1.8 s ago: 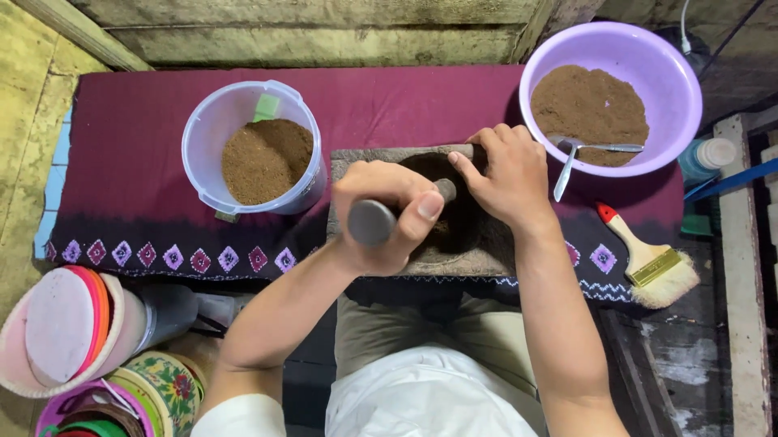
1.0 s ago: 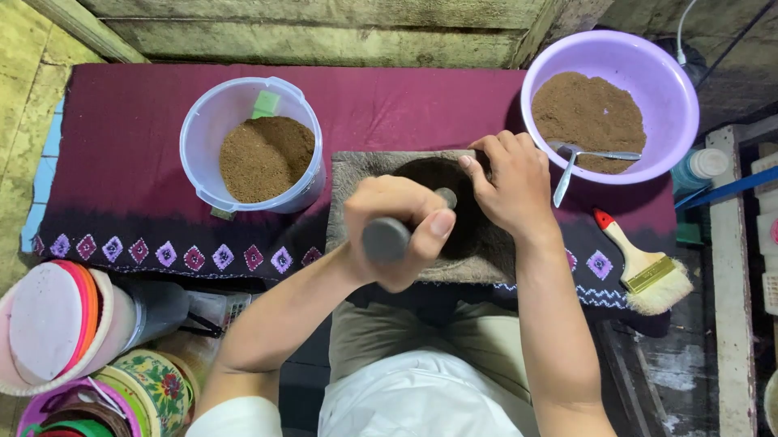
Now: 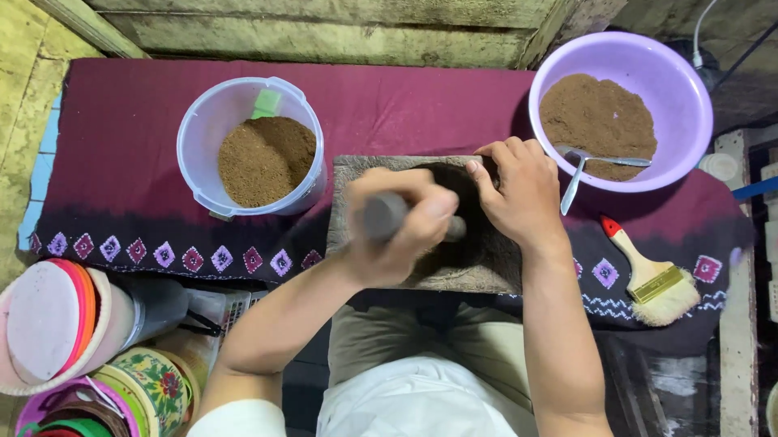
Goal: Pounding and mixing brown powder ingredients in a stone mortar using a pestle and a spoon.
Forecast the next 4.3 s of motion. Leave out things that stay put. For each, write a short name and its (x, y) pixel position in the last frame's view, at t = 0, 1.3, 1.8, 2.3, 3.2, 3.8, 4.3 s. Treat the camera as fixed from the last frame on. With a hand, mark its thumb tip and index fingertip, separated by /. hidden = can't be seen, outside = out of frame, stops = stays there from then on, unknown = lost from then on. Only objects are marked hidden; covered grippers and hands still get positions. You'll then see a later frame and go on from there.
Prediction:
dark gray cylindrical pestle: (407, 220) (439, 176) (460, 162) (435, 143) (397, 101) (399, 107) (399, 107)
metal spoon: (575, 181) (575, 181) (574, 185) (616, 122) (468, 183) (457, 171) (444, 187)
left hand: (454, 194)/(433, 236) (480, 162)/(461, 181) (482, 187)/(468, 173) (470, 138)/(452, 143) (415, 76)/(404, 71) (412, 90)/(411, 87) (410, 86)/(408, 84)
right hand: (470, 168)/(477, 160) (473, 161)/(480, 155) (573, 137)/(604, 135) (622, 136)/(620, 121) (491, 185)/(472, 177) (487, 188)/(470, 173) (461, 184)/(457, 191)

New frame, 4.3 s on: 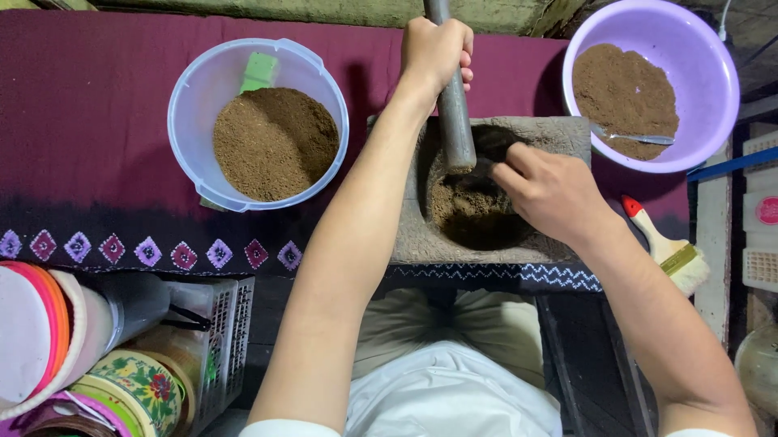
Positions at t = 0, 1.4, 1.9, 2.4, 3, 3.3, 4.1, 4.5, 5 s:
dark gray cylindrical pestle: (450, 79) (443, 77) (453, 78) (459, 79) (458, 89) (457, 86) (457, 87) (455, 85) (458, 94)
metal spoon: (498, 172) (501, 195) (518, 212) (563, 208) (491, 196) (497, 181) (487, 187) (484, 186) (504, 192)
left hand: (465, 53)/(464, 50) (462, 63)/(458, 55) (473, 64)/(469, 59) (483, 62)/(476, 56) (481, 58)/(475, 56) stops
right hand: (510, 167)/(509, 175) (509, 189)/(521, 203) (515, 193)/(524, 200) (529, 182)/(542, 190) (504, 198)/(509, 198) (502, 187)/(499, 184) (500, 185)/(504, 195) (499, 196)/(516, 208) (499, 200)/(525, 212)

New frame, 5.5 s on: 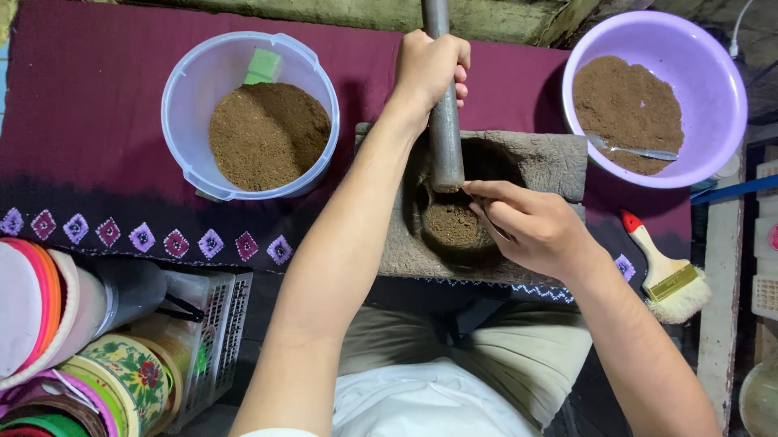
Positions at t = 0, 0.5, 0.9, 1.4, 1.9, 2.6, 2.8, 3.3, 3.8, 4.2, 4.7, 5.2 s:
metal spoon: (475, 202) (476, 204) (477, 213) (473, 195) (490, 192) (470, 192) (487, 171) (475, 176) (472, 185) (460, 191) (475, 186) (480, 186)
left hand: (462, 68)/(456, 65) (460, 68)/(454, 66) (453, 64)/(452, 67) (454, 60)/(451, 61) (452, 61)/(451, 64) (456, 62)/(454, 65) (454, 55)/(461, 61) (465, 59)/(457, 53) (467, 60)/(466, 60) (458, 56)/(463, 56) (460, 57)/(461, 48) (463, 65)/(464, 64)
right hand: (475, 210)/(504, 223) (490, 206)/(497, 213) (485, 203)/(494, 210) (490, 196)/(492, 202) (502, 181)/(501, 187) (479, 188)/(485, 192) (496, 183)/(500, 192) (489, 187)/(494, 191) (484, 189)/(495, 198) (471, 195)/(479, 203) (483, 185)/(487, 193) (504, 195)/(501, 200)

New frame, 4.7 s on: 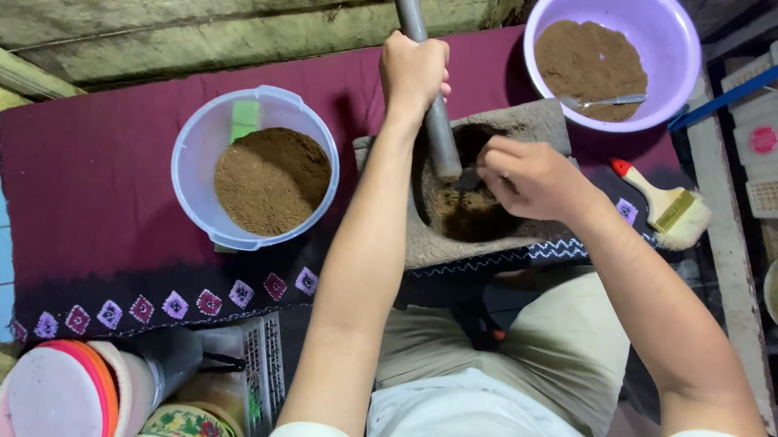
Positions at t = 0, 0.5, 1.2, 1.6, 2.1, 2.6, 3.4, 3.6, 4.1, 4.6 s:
metal spoon: (479, 174) (484, 172) (485, 168) (476, 165) (478, 194) (488, 186) (468, 174) (471, 172) (478, 164) (478, 180)
left hand: (434, 62)/(433, 53) (439, 69)/(440, 68) (430, 61)/(442, 63) (432, 60)/(441, 64) (428, 69)/(437, 68) stops
right hand: (486, 171)/(492, 177) (507, 175)/(506, 179) (507, 168)/(499, 177) (500, 165)/(496, 174) (490, 179)/(492, 186) (494, 167)/(496, 176) (490, 176)/(485, 181) (484, 177)/(495, 184) (497, 166)/(496, 173) (487, 167)/(471, 168)

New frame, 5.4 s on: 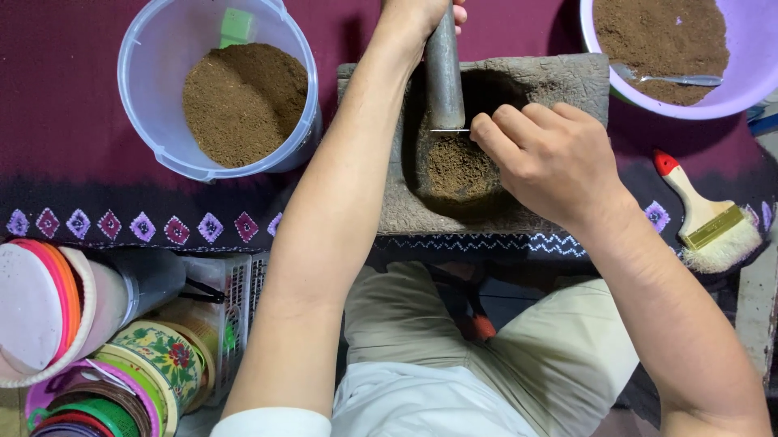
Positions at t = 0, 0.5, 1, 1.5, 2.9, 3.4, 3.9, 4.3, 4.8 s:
metal spoon: (472, 131) (467, 149) (504, 166) (486, 147) (468, 152) (492, 147) (491, 145) (506, 138) (494, 164)
left hand: outside outside outside outside (451, 5)/(459, 4) outside outside stops
right hand: (505, 116)/(487, 128) (490, 129)/(488, 145) (518, 148)/(507, 149) (507, 140)/(486, 123) (489, 142)/(470, 142) (505, 134)/(517, 152) (514, 137)/(496, 142) (515, 129)/(513, 143) (498, 143)/(507, 155)

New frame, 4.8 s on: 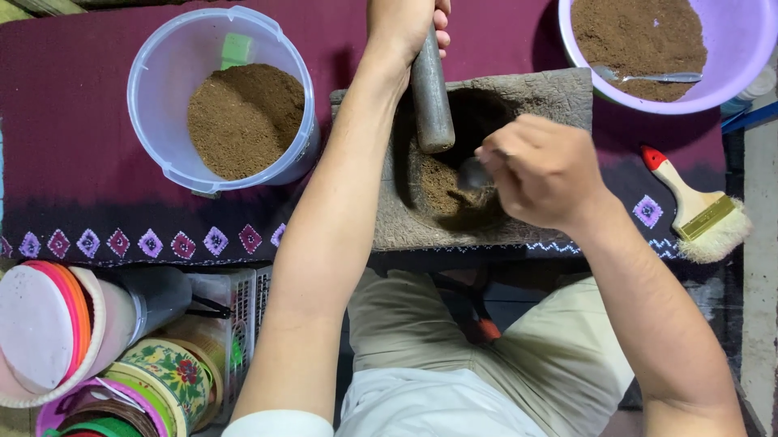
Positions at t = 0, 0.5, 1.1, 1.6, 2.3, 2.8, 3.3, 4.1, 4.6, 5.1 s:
metal spoon: (481, 168) (479, 145) (481, 156) (468, 170) (484, 144) (453, 169) (464, 169) (482, 150) (483, 166) (487, 157)
right hand: (485, 147)/(494, 158) (474, 145)/(464, 140) (468, 159)/(454, 147) (477, 168)/(454, 147) (470, 141)/(469, 139) (461, 179)/(444, 166) (463, 175)/(445, 157) (469, 147)/(463, 138) (480, 153)/(484, 161) (492, 145)/(507, 165)

